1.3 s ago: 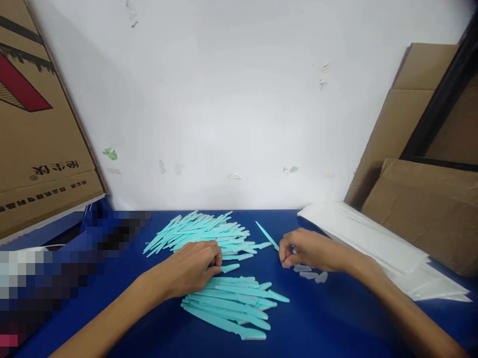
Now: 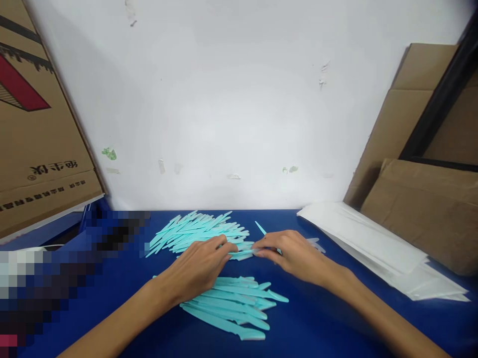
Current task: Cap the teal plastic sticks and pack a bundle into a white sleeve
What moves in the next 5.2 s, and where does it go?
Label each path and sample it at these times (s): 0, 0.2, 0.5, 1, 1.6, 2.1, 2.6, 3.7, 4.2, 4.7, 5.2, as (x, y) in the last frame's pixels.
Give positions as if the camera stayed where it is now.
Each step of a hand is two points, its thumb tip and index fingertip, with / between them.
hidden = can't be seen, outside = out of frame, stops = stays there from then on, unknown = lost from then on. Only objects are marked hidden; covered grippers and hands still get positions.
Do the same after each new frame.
teal plastic stick: hidden hidden hidden hidden (232, 276) (227, 251) (231, 251) (236, 257) stops
clear plastic cap: hidden hidden hidden hidden (294, 256) (271, 236) (251, 249) stops
left hand: (228, 256)/(236, 253) (233, 259)/(242, 256) (232, 252)/(240, 250) (231, 263)/(234, 262) (238, 277)/(232, 281) (232, 255)/(231, 259) (232, 249)/(236, 253) (240, 254)/(242, 262) (242, 254)/(243, 263) (242, 254)/(242, 264) (243, 253)/(245, 259)
right hand: (258, 253)/(249, 252) (253, 259)/(244, 259) (254, 252)/(247, 250) (281, 241)/(282, 241) (305, 259)/(300, 258) (278, 238)/(279, 241) (262, 253)/(260, 255) (262, 249)/(264, 256) (262, 246)/(263, 253) (263, 245)/(263, 252) (261, 250)/(260, 257)

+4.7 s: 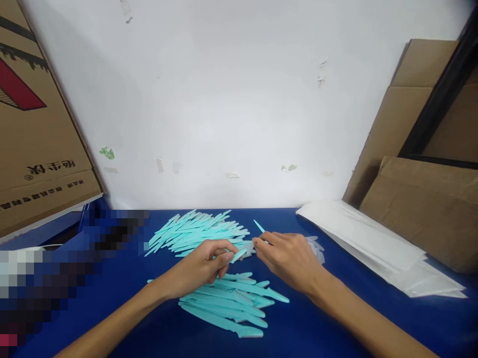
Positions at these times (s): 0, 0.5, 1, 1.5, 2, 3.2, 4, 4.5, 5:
teal plastic stick: (235, 257) (237, 256) (238, 256) (220, 241) hidden hidden hidden hidden hidden
teal plastic stick: hidden hidden hidden (228, 277) (228, 276) (234, 245) hidden hidden hidden
teal plastic stick: hidden hidden hidden hidden hidden (224, 278) (224, 278) (229, 277) (222, 251)
clear plastic cap: hidden hidden hidden hidden (297, 236) (256, 242) hidden hidden hidden
clear plastic cap: hidden hidden hidden hidden hidden hidden hidden (301, 239) (284, 226)
left hand: (240, 253)/(241, 263) (241, 252)/(244, 257) (244, 256)/(239, 263) (224, 241)/(226, 240) (229, 268)/(233, 269) (229, 249)/(232, 246) (214, 238)/(225, 230) (233, 276)/(231, 273) (231, 255)/(225, 265)
right hand: (262, 243)/(262, 251) (259, 249)/(259, 256) (255, 255)/(248, 260) (273, 225)/(266, 221) (298, 233)/(288, 231) (263, 241)/(257, 240) (281, 222)/(278, 221) (304, 240)/(305, 240) (285, 225)/(288, 230)

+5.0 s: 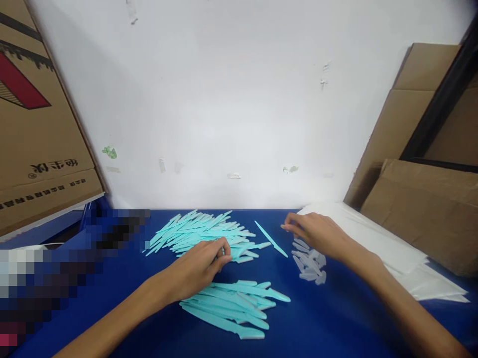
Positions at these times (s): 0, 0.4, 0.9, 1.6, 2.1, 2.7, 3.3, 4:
teal plastic stick: (223, 252) (227, 249) (227, 249) (236, 245) hidden hidden hidden hidden
teal plastic stick: hidden hidden hidden hidden hidden hidden (230, 286) (236, 272)
clear plastic cap: (285, 228) (256, 236) (261, 235) (251, 245) hidden hidden hidden hidden
clear plastic cap: hidden hidden hidden hidden hidden (299, 241) (276, 227) (260, 237)
left hand: (232, 255)/(226, 266) (233, 251)/(233, 252) (231, 249)/(229, 264) (229, 248)/(237, 251) (218, 238)/(228, 231) (235, 279)/(233, 280) (239, 282)/(236, 289) (242, 264)/(240, 273)
right hand: (286, 227)/(289, 232) (265, 239)/(254, 237) (262, 237)/(257, 237) (259, 246)/(250, 246) (278, 227)/(273, 226) (300, 238)/(301, 240) (280, 227)/(276, 226) (266, 239)/(260, 239)

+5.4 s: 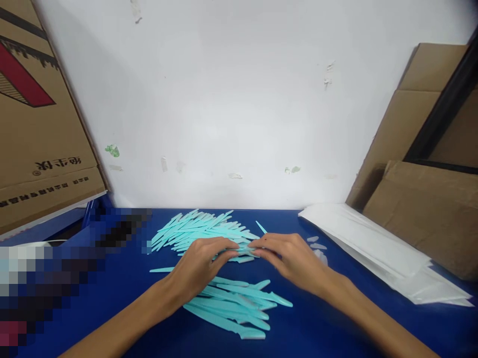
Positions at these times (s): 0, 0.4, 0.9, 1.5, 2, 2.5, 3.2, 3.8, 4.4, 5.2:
teal plastic stick: (238, 250) (233, 239) hidden hidden hidden hidden hidden hidden hidden hidden
teal plastic stick: (169, 270) (169, 270) (169, 270) (196, 272) (199, 272) (200, 264) (227, 236) (238, 240) hidden hidden
clear plastic cap: (250, 250) (250, 237) hidden hidden hidden hidden hidden hidden hidden hidden
clear plastic cap: (312, 239) (312, 239) (312, 239) (314, 240) (316, 241) (306, 215) (256, 236) (253, 241) hidden hidden
left hand: (235, 253)/(240, 250) (228, 243)/(234, 238) (214, 259)/(212, 265) (205, 268)/(204, 271) (209, 267)/(208, 272) (203, 265)/(202, 265) (220, 239)/(223, 239) (225, 247)/(235, 242) (208, 236)/(225, 225) (230, 273)/(222, 278)
right hand: (257, 251)/(249, 248) (260, 244)/(251, 236) (302, 221)/(298, 222) (314, 237)/(312, 238) (326, 242)/(322, 242) (306, 220)/(304, 219) (265, 237)/(262, 236) (258, 247)/(252, 243) (281, 222)/(276, 221) (318, 244)/(317, 243)

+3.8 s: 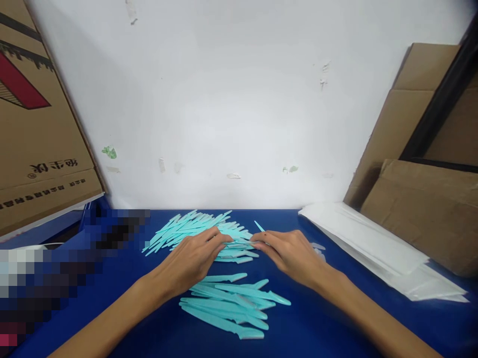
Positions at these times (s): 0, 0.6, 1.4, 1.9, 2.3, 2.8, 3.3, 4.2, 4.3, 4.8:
teal plastic stick: (220, 277) (220, 277) (223, 276) (222, 255) (224, 257) (229, 246) (236, 245) (237, 250) (238, 241) hidden
clear plastic cap: hidden hidden (312, 243) (317, 244) (310, 242) (272, 230) (259, 242) (249, 249) (251, 240) hidden
left hand: (223, 247)/(234, 242) (206, 237)/(223, 225) (228, 274)/(221, 278) (228, 258)/(230, 261) (229, 262)/(232, 263) (225, 250)/(236, 245) (222, 249)/(234, 244) (223, 253)/(237, 248) (218, 249)/(236, 242) (229, 263)/(239, 264)
right hand: (256, 247)/(251, 243) (279, 222)/(274, 220) (316, 243)/(315, 242) (317, 236)/(313, 234) (319, 241)/(312, 241) (278, 232)/(275, 231) (264, 243)/(260, 243) (253, 254)/(242, 249) (257, 246)/(248, 239) (300, 237)/(301, 239)

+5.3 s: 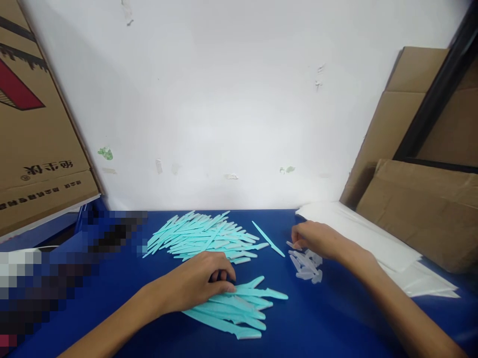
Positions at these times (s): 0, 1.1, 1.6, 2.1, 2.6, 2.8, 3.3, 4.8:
teal plastic stick: (248, 291) (227, 237) (230, 233) (229, 239) (214, 227) (208, 228) (214, 230) hidden
teal plastic stick: hidden (217, 300) (217, 300) (217, 300) (217, 300) (217, 300) (223, 308) (212, 242)
clear plastic cap: (293, 246) (266, 235) (261, 231) (253, 242) hidden hidden hidden hidden
clear plastic cap: hidden hidden hidden hidden hidden hidden (294, 251) (276, 221)
left hand: (238, 286)/(235, 288) (215, 238)/(218, 242) (212, 235)/(214, 238) (214, 238)/(218, 241) (202, 229)/(204, 232) (202, 234)/(203, 239) (228, 303)/(230, 288) (217, 243)/(214, 244)
right hand: (300, 243)/(298, 246) (272, 231)/(270, 236) (269, 231)/(264, 232) (258, 245)/(252, 244) (299, 228)/(299, 230) (303, 246)/(304, 246) (301, 249)/(300, 253) (280, 222)/(273, 220)

